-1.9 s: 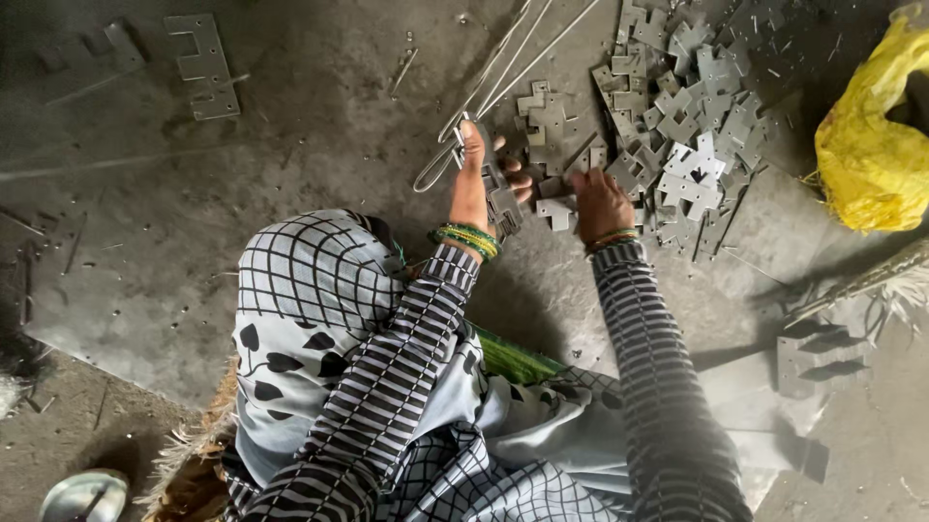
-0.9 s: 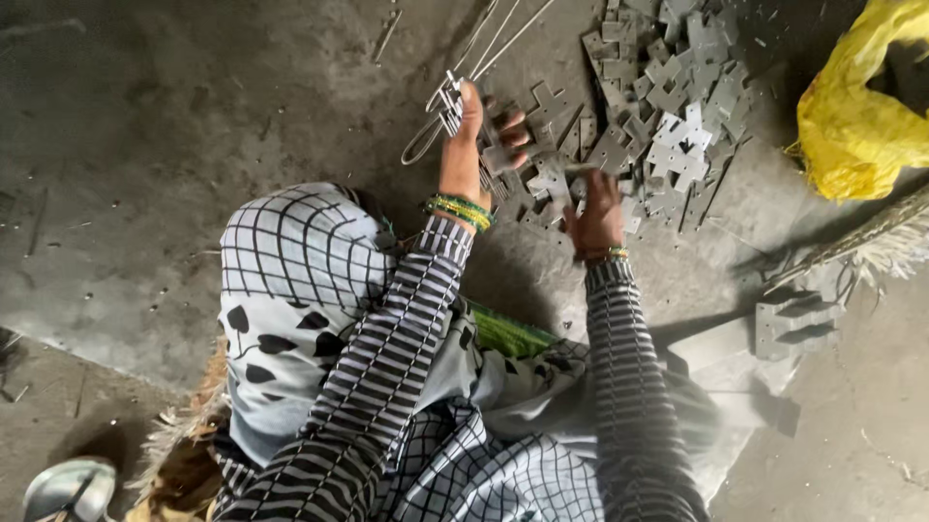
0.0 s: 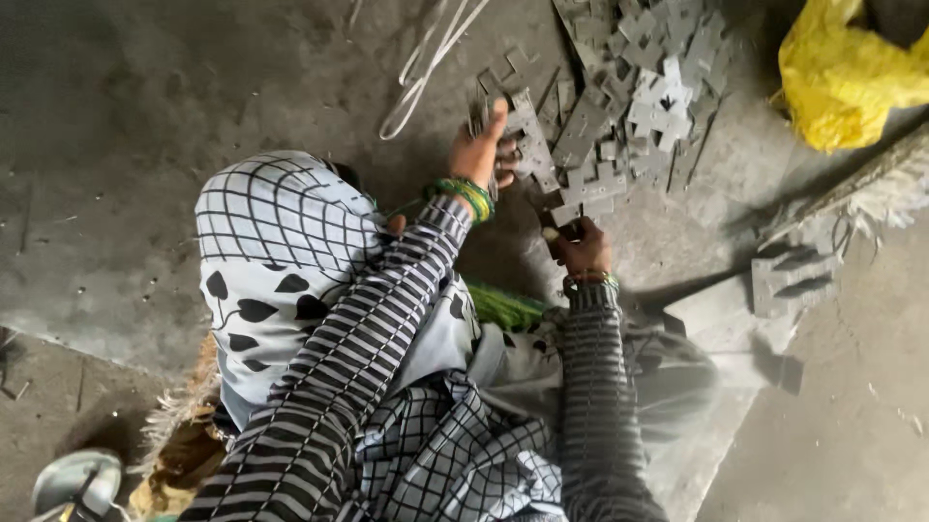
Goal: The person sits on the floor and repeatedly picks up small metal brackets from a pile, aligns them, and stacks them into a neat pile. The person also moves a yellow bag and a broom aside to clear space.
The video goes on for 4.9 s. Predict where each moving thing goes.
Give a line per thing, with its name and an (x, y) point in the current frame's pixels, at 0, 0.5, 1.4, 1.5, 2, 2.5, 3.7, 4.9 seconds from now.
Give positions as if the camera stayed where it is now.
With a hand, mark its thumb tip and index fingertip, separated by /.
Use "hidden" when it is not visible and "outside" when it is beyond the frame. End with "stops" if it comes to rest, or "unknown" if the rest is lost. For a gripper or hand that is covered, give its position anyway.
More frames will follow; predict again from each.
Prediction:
thick stack of metal brackets: (488, 138) (483, 133) (446, 107) (444, 99) (468, 92) (461, 91) (520, 120) (532, 138)
notched metal bracket: (531, 142) (533, 135) (543, 114) (549, 114) (494, 71) hidden hidden hidden
notched metal bracket: hidden hidden hidden hidden hidden hidden (603, 110) (606, 192)
left hand: (506, 105)/(501, 126) (484, 87)/(507, 107) (439, 58)/(451, 70) (436, 61)/(452, 78) (460, 50)/(491, 65) (457, 53)/(474, 72) (513, 75)/(538, 112) (548, 115)/(550, 132)
right hand: (547, 229)/(565, 223) (547, 198)/(564, 164) (556, 134)/(564, 124) (564, 138)/(570, 130) (561, 107)/(555, 91) (540, 73)/(538, 33) (778, 114)/(782, 119) (650, 212)/(656, 202)

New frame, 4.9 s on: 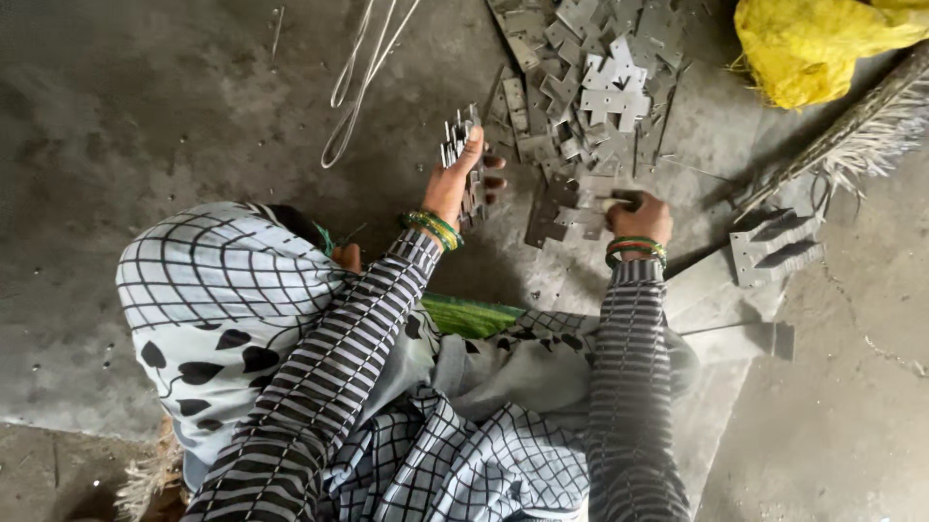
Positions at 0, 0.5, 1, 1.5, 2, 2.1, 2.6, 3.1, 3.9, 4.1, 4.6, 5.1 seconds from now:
thick stack of metal brackets: (467, 162) (478, 178) (488, 177) (482, 176) (482, 166) (481, 172) (479, 172) (474, 170) (483, 173) (473, 164) (468, 158) (464, 157)
notched metal bracket: (552, 210) (492, 178) hidden hidden hidden hidden hidden hidden hidden hidden hidden hidden
notched metal bracket: hidden hidden (562, 194) (565, 197) (494, 160) hidden hidden hidden hidden hidden hidden hidden
notched metal bracket: hidden hidden hidden hidden hidden hidden hidden hidden hidden (532, 195) (532, 195) (536, 151)
left hand: (476, 139)/(489, 150) (470, 147)/(498, 160) (490, 155)/(509, 162) (485, 149)/(499, 153) (473, 143)/(505, 144) (479, 150)/(501, 147) (491, 169)/(492, 159) (480, 154)/(489, 152) (480, 154)/(501, 154) (474, 147)/(491, 145) (474, 135)/(484, 133) (470, 134)/(487, 136)
right hand: (613, 209)/(618, 196) (537, 213)/(564, 200) (574, 185)/(591, 174) (586, 186)/(596, 177) (547, 216)/(575, 209) (552, 214)/(576, 205) (594, 145)/(619, 103) (559, 205)/(581, 172) (560, 179)/(549, 149) (570, 192)/(566, 173) (681, 123)/(687, 121) (550, 168)/(564, 154)

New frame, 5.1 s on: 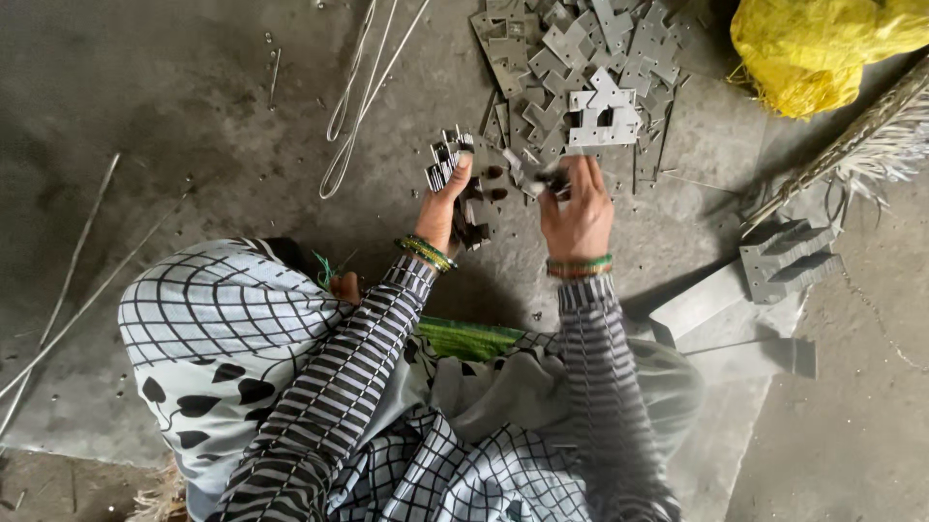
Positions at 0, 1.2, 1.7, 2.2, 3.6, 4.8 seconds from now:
thick stack of metal brackets: (457, 186) (477, 187) (464, 188) (442, 174) (446, 205) (448, 290)
notched metal bracket: hidden (556, 201) (485, 188) hidden hidden hidden
notched metal bracket: hidden hidden hidden (556, 205) (485, 178) hidden
left hand: (460, 165)/(480, 164) (483, 186)/(482, 181) (457, 168)/(487, 174) (464, 164)/(479, 158) (464, 163)/(484, 162) (420, 247)/(426, 202)
right hand: (546, 189)/(560, 175) (556, 234)/(593, 219) (507, 223)/(545, 211) (550, 201)/(554, 190) (565, 212)/(570, 202) (452, 256)/(509, 202)

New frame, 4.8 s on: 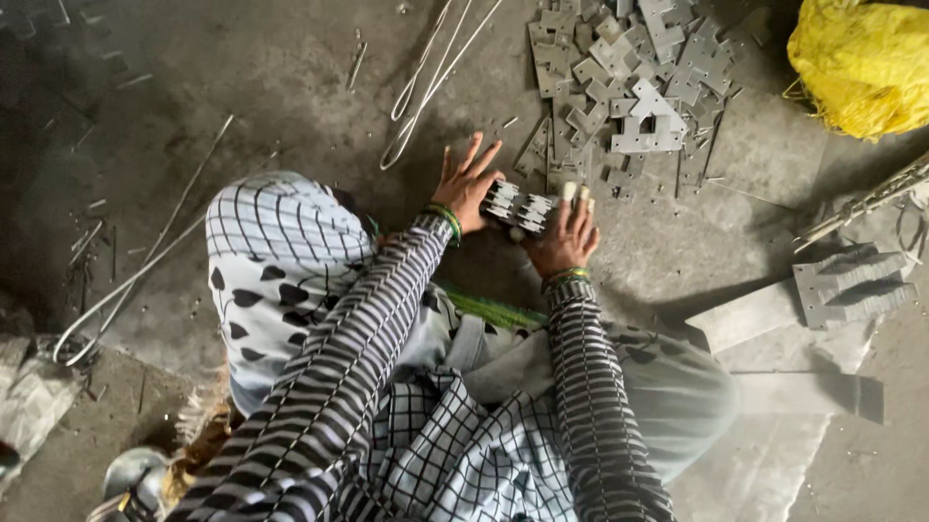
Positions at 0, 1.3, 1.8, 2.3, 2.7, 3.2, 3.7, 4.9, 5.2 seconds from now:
thick stack of metal brackets: (518, 207) (790, 351) (858, 302) (839, 292) stops
thin stack of metal brackets: hidden hidden hidden (524, 188) (539, 180) (511, 156) (520, 174) (506, 161) (488, 141)
shiny notched metal bracket: (647, 141) (647, 141) (647, 141) (662, 159) (594, 210) hidden hidden hidden hidden
left hand: (485, 219)/(497, 179) (741, 334)/(789, 299) (507, 228)/(513, 183) (538, 203)/(528, 197) (550, 178)/(541, 191) (527, 148)/(532, 160) (515, 128)/(549, 161) (518, 136)/(518, 157) (498, 119)/(505, 140)
right hand: (513, 229)/(573, 185) (750, 367)/(828, 358) (782, 324)/(860, 315) (673, 181)/(695, 141) (606, 211)/(626, 200) (607, 215)/(643, 206) (610, 213)/(650, 186) (580, 150)/(615, 134) (604, 127)/(639, 120)

